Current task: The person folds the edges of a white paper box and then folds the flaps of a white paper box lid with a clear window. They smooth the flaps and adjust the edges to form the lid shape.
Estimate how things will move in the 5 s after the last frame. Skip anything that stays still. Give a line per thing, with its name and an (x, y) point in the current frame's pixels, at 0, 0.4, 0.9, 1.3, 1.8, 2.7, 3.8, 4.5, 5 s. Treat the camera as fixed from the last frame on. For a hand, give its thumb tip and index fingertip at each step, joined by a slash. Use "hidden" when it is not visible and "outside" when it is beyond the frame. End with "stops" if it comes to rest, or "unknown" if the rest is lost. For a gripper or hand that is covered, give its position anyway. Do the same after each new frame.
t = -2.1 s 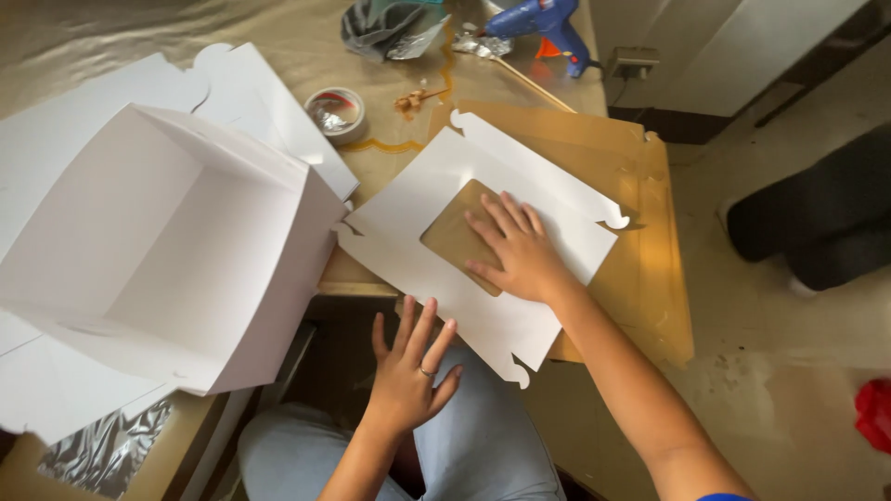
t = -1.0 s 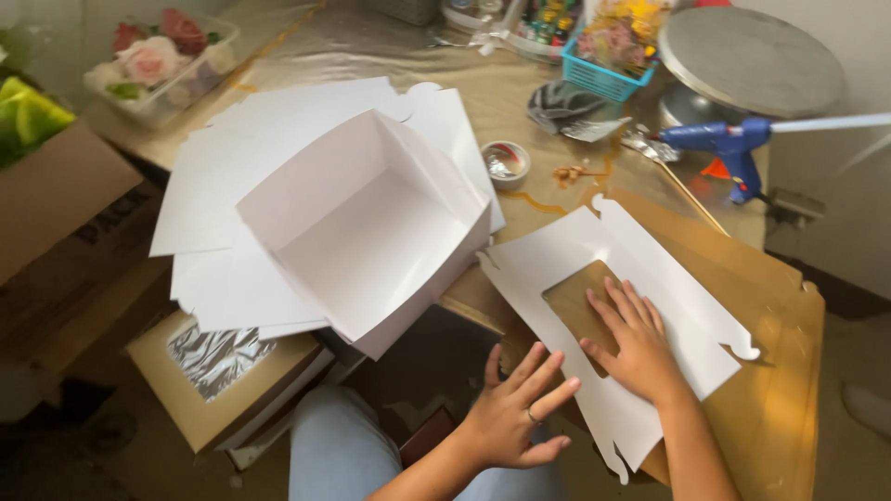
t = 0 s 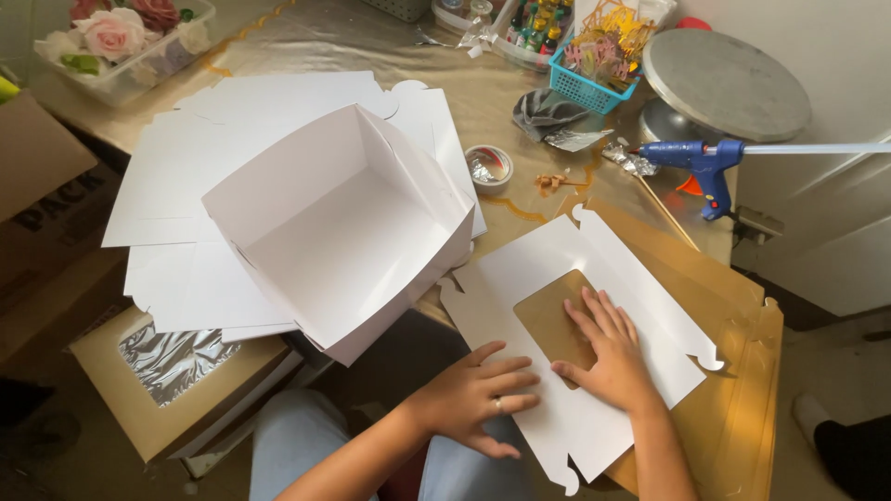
white paper box lid with clear window: (574, 331) (574, 326) (596, 305) (601, 302) (606, 300) stops
left hand: (520, 448)/(531, 398) (508, 392)/(523, 379) (576, 410)/(575, 402) (535, 396)/(551, 382) (535, 382)/(551, 364) (562, 356)/(575, 320) (587, 414)/(587, 356) (579, 390)/(561, 334) (570, 386)/(575, 339)
right hand: (551, 367)/(568, 302) (557, 376)/(571, 303) (599, 423)/(591, 360) (625, 415)/(616, 389) (620, 410)/(614, 386) (614, 377)/(635, 321) (585, 414)/(584, 346) (564, 434)/(582, 346) (553, 433)/(582, 348)

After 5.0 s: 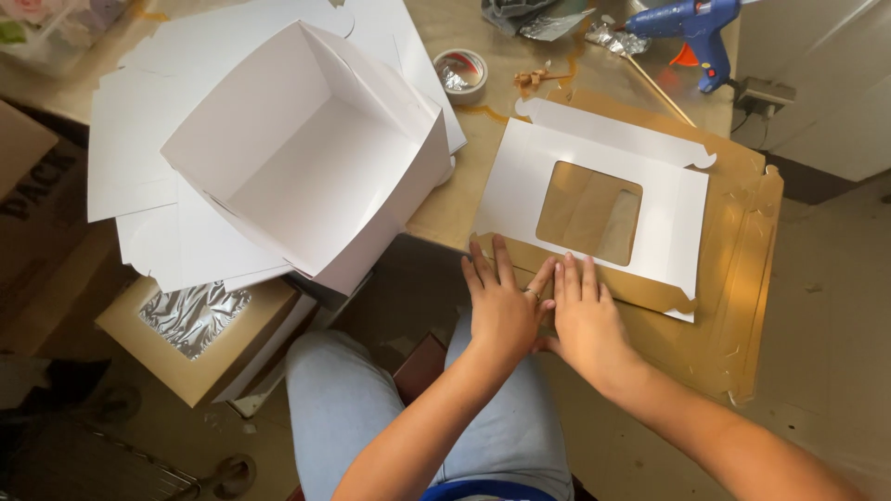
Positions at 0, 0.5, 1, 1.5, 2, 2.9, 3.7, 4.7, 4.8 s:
white paper box lid with clear window: (590, 213) (591, 210) (589, 213) (599, 223) (605, 221) (564, 206) (556, 204) (543, 189) (546, 189)
left hand: (552, 302)/(555, 255) (541, 289)/(555, 249) (506, 275)/(505, 231) (519, 302)/(536, 276) (560, 362)/(596, 335) (479, 282)/(498, 267) (515, 264)/(520, 261) (534, 252)/(518, 204) (532, 244)/(520, 200)
right hand: (539, 348)/(563, 263) (544, 299)/(563, 257) (542, 310)/(569, 256) (531, 330)/(524, 299) (589, 286)/(598, 239) (568, 309)/(549, 286) (572, 269)/(556, 255) (531, 227)/(544, 181) (531, 226)/(540, 186)

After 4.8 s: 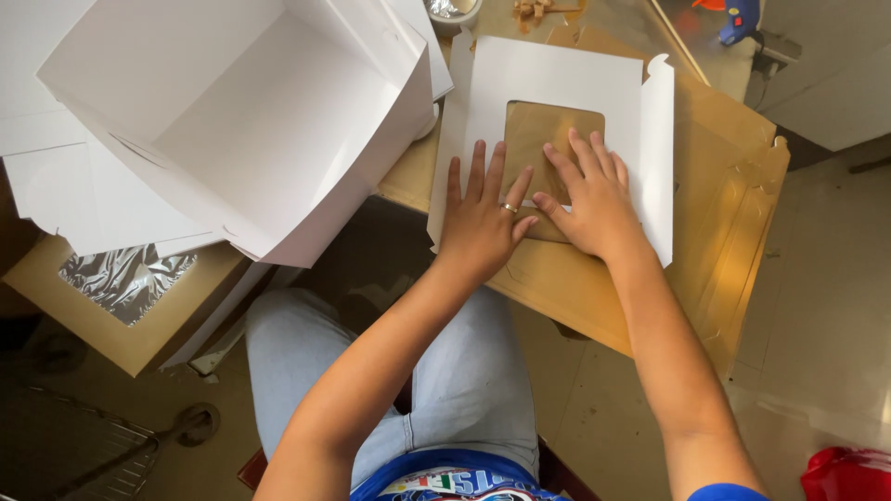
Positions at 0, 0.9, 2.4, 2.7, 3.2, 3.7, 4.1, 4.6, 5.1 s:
white paper box lid with clear window: (555, 156) (550, 154) (561, 150) (593, 186) (579, 215) (529, 322) (536, 300) (596, 226) (688, 214)
left hand: (535, 218)/(526, 167) (557, 277)/(547, 218) (553, 267)/(535, 211) (531, 292)/(506, 222) (515, 297)/(535, 255) (417, 302)/(432, 295) (412, 292)/(396, 231) (562, 450)/(597, 412) outside/(595, 478)
right hand: (534, 198)/(548, 151) (536, 189)/(554, 142) (531, 173)/(560, 129) (534, 220)/(561, 174) (561, 293)/(560, 246) (600, 281)/(650, 237) (632, 264)/(670, 232) (768, 241)/(823, 218) (848, 366)/outside

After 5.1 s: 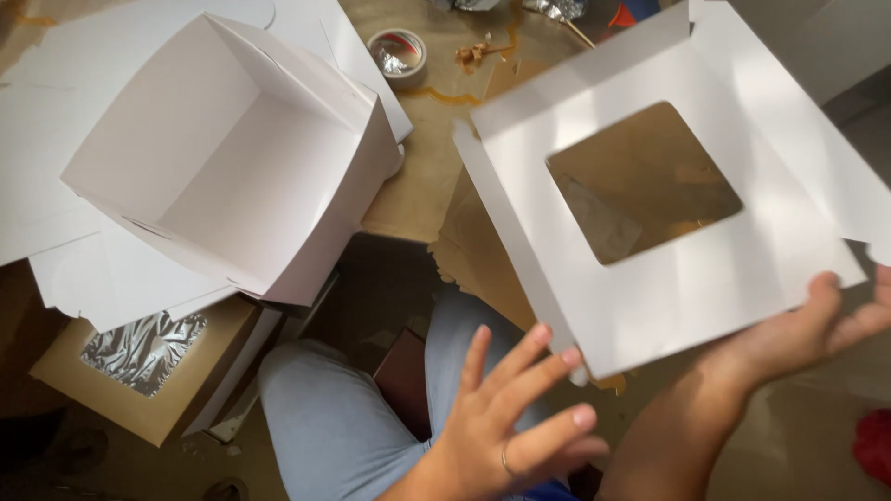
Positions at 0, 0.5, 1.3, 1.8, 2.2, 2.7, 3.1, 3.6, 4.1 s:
white paper box lid with clear window: (643, 184) (525, 175) (545, 183) (533, 189) (529, 193) (521, 180) (520, 176) (520, 175) (525, 170)
left hand: (604, 447)/(587, 411) (502, 308)/(517, 273) (496, 284)/(512, 258) (511, 283)/(510, 274) (508, 254)/(505, 251) (508, 256)/(502, 226) (548, 313)/(521, 252) (549, 302)/(536, 250) (527, 288)/(521, 239)
right hand: (813, 284)/(890, 257) (617, 257)/(684, 233) (552, 269)/(557, 267) (556, 274)/(558, 264) (551, 257)/(552, 250) (543, 210)/(544, 202) (538, 208)/(540, 189) (529, 220)/(530, 177) (547, 243)/(537, 165)

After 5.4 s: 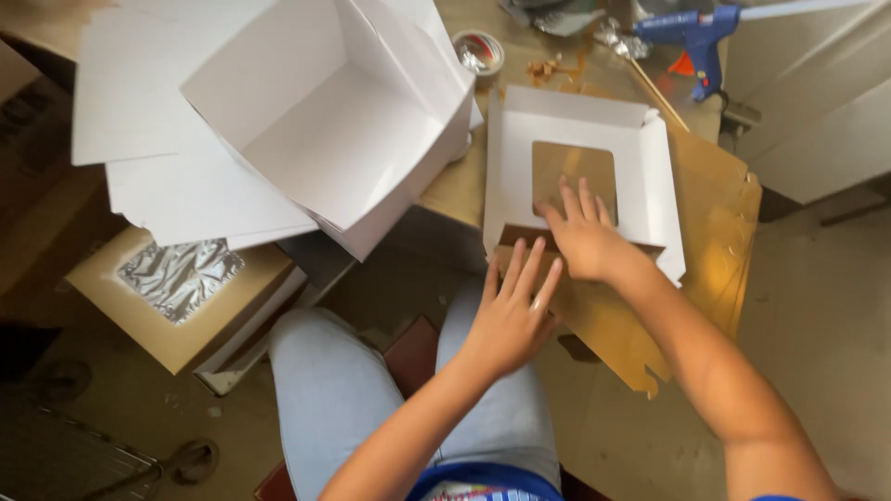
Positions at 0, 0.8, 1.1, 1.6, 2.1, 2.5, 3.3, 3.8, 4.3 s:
white paper box lid with clear window: (574, 182) (570, 159) (566, 155) (558, 159) (555, 158) (550, 160) (538, 160) stops
left hand: (552, 318)/(552, 261) (494, 230)/(490, 219) (493, 222)/(491, 202) (498, 229)/(518, 188) (484, 233)/(505, 205) (484, 230)/(502, 212) (475, 211)/(492, 195) (517, 256)/(534, 221) (560, 244)/(553, 242)
right hand: (563, 256)/(539, 203) (515, 227)/(510, 219) (518, 222)/(514, 216) (523, 223)/(519, 215) (525, 231)/(508, 221) (522, 222)/(514, 216) (512, 233)/(512, 208) (608, 281)/(599, 228) (604, 284)/(604, 248)

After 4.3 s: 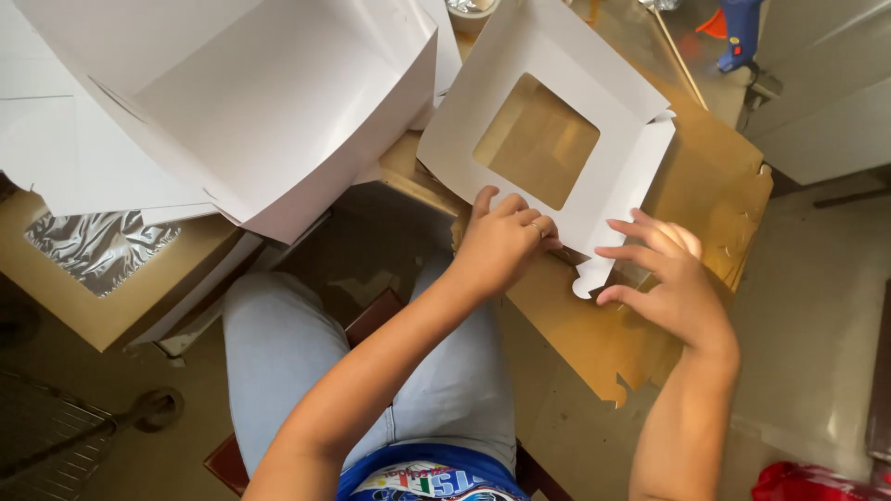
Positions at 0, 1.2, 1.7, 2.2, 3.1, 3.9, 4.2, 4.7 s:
white paper box lid with clear window: (537, 142) (558, 150) (564, 146) (556, 144) (559, 142) (551, 115) (650, 137) (631, 128)
left hand: (554, 243)/(547, 240) (593, 251)/(607, 217) (566, 247)/(584, 221) (574, 251)/(588, 233) (563, 263)/(560, 258) (591, 219)/(585, 214) (614, 195)/(617, 188) (621, 198)/(616, 180)
right hand: (597, 293)/(603, 253) (628, 247)/(654, 226) (591, 270)/(625, 233) (578, 269)/(628, 201) (580, 269)/(625, 241) (598, 245)/(645, 198) (615, 250)/(647, 210) (612, 255)/(629, 216)

